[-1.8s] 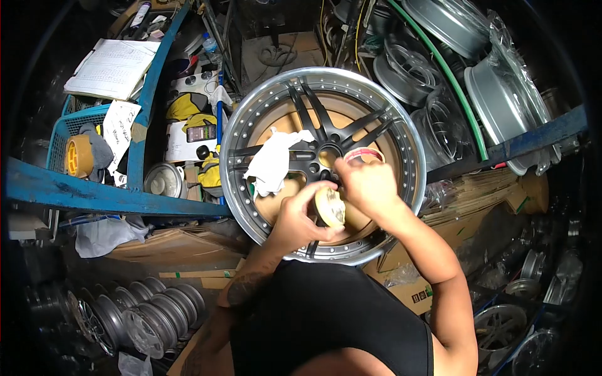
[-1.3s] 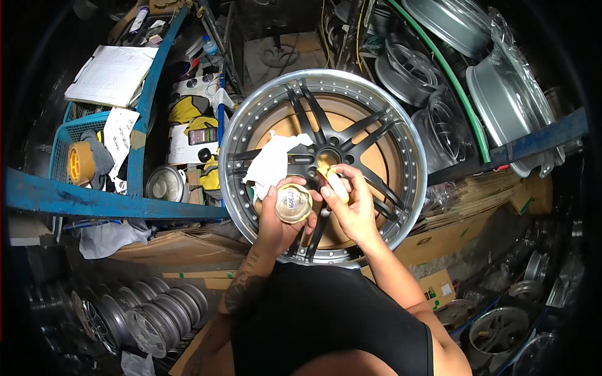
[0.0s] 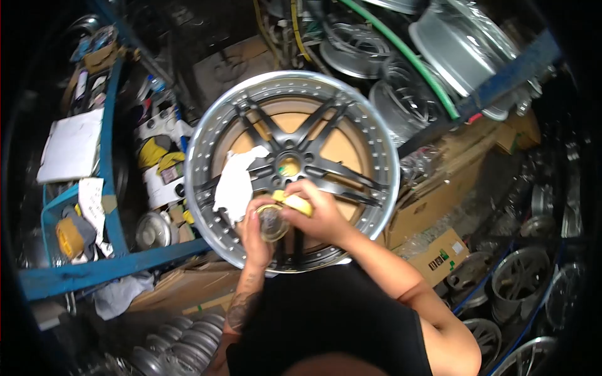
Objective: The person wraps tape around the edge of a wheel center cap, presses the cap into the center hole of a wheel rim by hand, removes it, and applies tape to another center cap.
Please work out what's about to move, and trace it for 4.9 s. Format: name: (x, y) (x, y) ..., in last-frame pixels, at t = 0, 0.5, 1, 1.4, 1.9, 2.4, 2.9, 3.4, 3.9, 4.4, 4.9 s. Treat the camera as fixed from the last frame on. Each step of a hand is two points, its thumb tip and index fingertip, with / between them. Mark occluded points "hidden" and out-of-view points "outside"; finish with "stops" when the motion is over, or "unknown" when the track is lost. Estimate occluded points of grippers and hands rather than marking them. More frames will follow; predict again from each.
round wheel center cap: (271, 223) (270, 223) (257, 220) (261, 219) (257, 213) (252, 212) (257, 212) (262, 218) (269, 221) (267, 230) (260, 226)
yellow masking tape roll with red core: (294, 203) (287, 204) (283, 216) (279, 209) (275, 213) (270, 210) (276, 213) (286, 213) (288, 209) (284, 216) (283, 210)
left hand: (250, 211)/(270, 204) (252, 213)/(267, 201) (235, 210)/(256, 201) (240, 209)/(263, 202) (237, 208)/(260, 200) (230, 211)/(250, 198) (240, 213)/(249, 198) (278, 239)/(273, 226) (274, 240)/(263, 238) (277, 256)/(266, 250) (247, 224)/(249, 200)
right hand: (281, 214)/(287, 194) (274, 214)/(279, 196) (277, 228)/(281, 215) (275, 237)/(272, 230) (273, 236)/(271, 231) (263, 233)/(264, 224) (267, 232)/(272, 217) (279, 232)/(283, 217) (280, 235)/(281, 210) (279, 245)/(281, 229) (283, 236)/(277, 236)

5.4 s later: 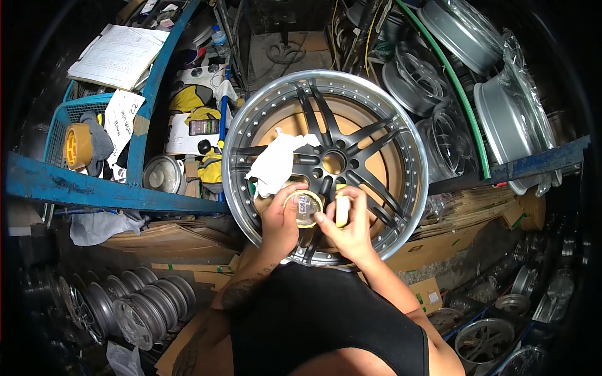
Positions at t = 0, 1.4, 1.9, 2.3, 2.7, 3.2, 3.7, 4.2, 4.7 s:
round wheel center cap: (304, 209) (303, 212) (312, 218) (316, 220) (299, 211) (305, 200) (315, 193) (319, 204) (326, 208)
yellow masking tape roll with red core: (342, 207) (332, 212) (340, 195) (350, 207) (460, 202) (456, 176) (453, 162) stops
left hand: (295, 197)/(304, 187) (283, 192)/(310, 192) (294, 194)/(319, 202) (303, 198)/(326, 210) (287, 190)/(308, 198) (292, 180)/(310, 187) (299, 182)/(319, 182) (304, 187)/(328, 196) (308, 199)/(330, 202)
right hand: (317, 214)/(337, 194) (317, 233)/(320, 226) (319, 204)/(332, 192) (335, 209)/(342, 196) (467, 216)/(473, 198) (469, 173)/(470, 170) (460, 202)/(463, 199) (334, 223)/(335, 193) (329, 226)/(333, 189)

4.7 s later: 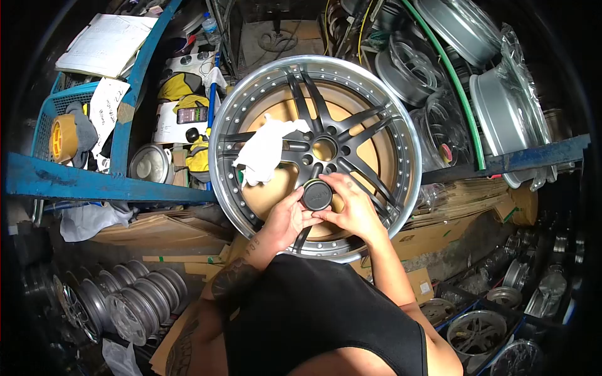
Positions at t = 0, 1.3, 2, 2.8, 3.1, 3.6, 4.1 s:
round wheel center cap: (316, 196) (310, 187) (329, 146) (327, 147) (326, 147) (326, 147) (337, 179)
left hand: (298, 186)/(320, 189) (294, 176)/(313, 162) (309, 167)/(309, 152) (322, 162)/(320, 135) (323, 162)/(319, 137) (324, 161)/(320, 135) (328, 159)/(339, 159)
right hand: (319, 214)/(323, 176) (315, 215)/(324, 170) (330, 163)/(335, 133) (327, 165)/(330, 134) (328, 165)/(330, 135) (327, 163)/(330, 134) (341, 198)/(346, 158)

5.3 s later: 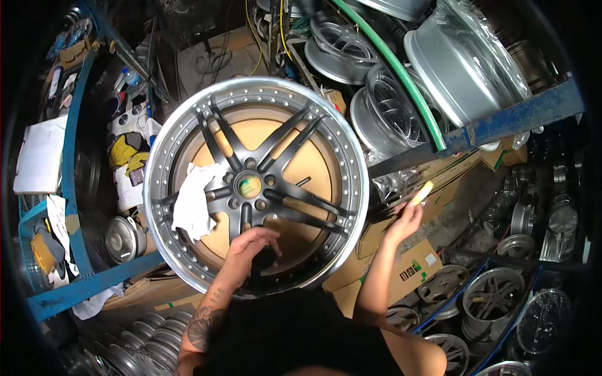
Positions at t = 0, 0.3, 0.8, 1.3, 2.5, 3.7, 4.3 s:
round wheel center cap: (263, 257) (253, 268) (209, 287) (217, 277) (201, 259) (205, 260) (194, 252)
yellow masking tape roll with red core: (420, 195) (302, 233) (259, 241) (247, 241) hidden hidden (244, 266)
left hand: (266, 242)/(278, 237) (279, 269)/(276, 248) (223, 285)/(216, 279) (227, 273)/(221, 268) (189, 261)/(193, 239) (205, 265)/(206, 241) (201, 252)/(191, 235)
right hand: (412, 202)/(410, 200) (298, 262)/(298, 253) (254, 279)/(255, 272) (240, 265)/(236, 248) (227, 274)/(229, 269) (219, 274)/(226, 268) (229, 275)/(236, 273)

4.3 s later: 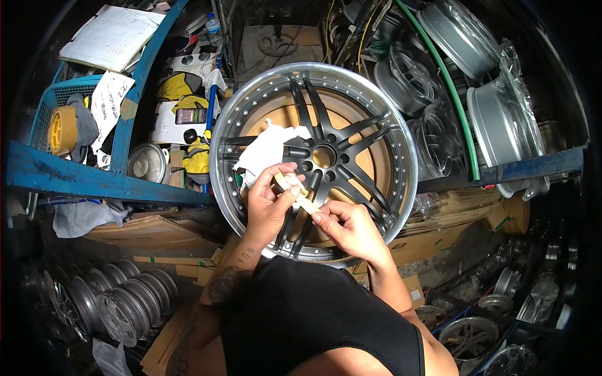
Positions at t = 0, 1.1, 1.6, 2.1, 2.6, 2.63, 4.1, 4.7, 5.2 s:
round wheel center cap: (287, 185) (300, 192) (296, 192) (297, 191) (296, 194) (296, 194) (297, 190) stops
left hand: (295, 187)/(292, 168) (293, 184)/(302, 174) (303, 195)/(303, 174) (300, 191)/(302, 171) (296, 190)/(302, 173) (296, 190)/(302, 174) (298, 191)/(297, 166) stops
right hand: (317, 217)/(318, 219) (318, 208)/(320, 214) (314, 210)/(317, 217) (312, 209)/(318, 220) (308, 210)/(319, 216) (308, 210)/(320, 216) (314, 208)/(315, 205) stops

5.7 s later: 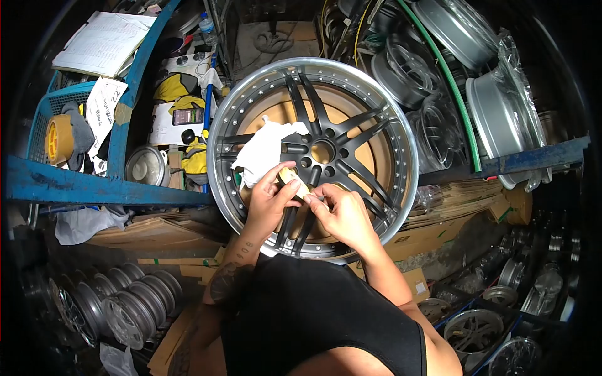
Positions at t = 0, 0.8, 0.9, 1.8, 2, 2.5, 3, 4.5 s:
round wheel center cap: (293, 183) (294, 186) (294, 184) (285, 178) (287, 179) (283, 176) (284, 177) (284, 182)
left hand: (297, 181)/(295, 164) (291, 180)/(299, 169) (298, 185)/(301, 168) (275, 168)/(294, 167) (275, 168)/(293, 165) (287, 178)/(290, 168) (269, 166)/(285, 164) (262, 170)/(286, 165)
right hand: (310, 200)/(317, 200) (310, 199)/(318, 202) (309, 201)/(319, 203) (308, 198)/(308, 188) (307, 194)/(308, 182) (302, 197)/(301, 183) (307, 190)/(307, 173) (308, 192)/(309, 182)

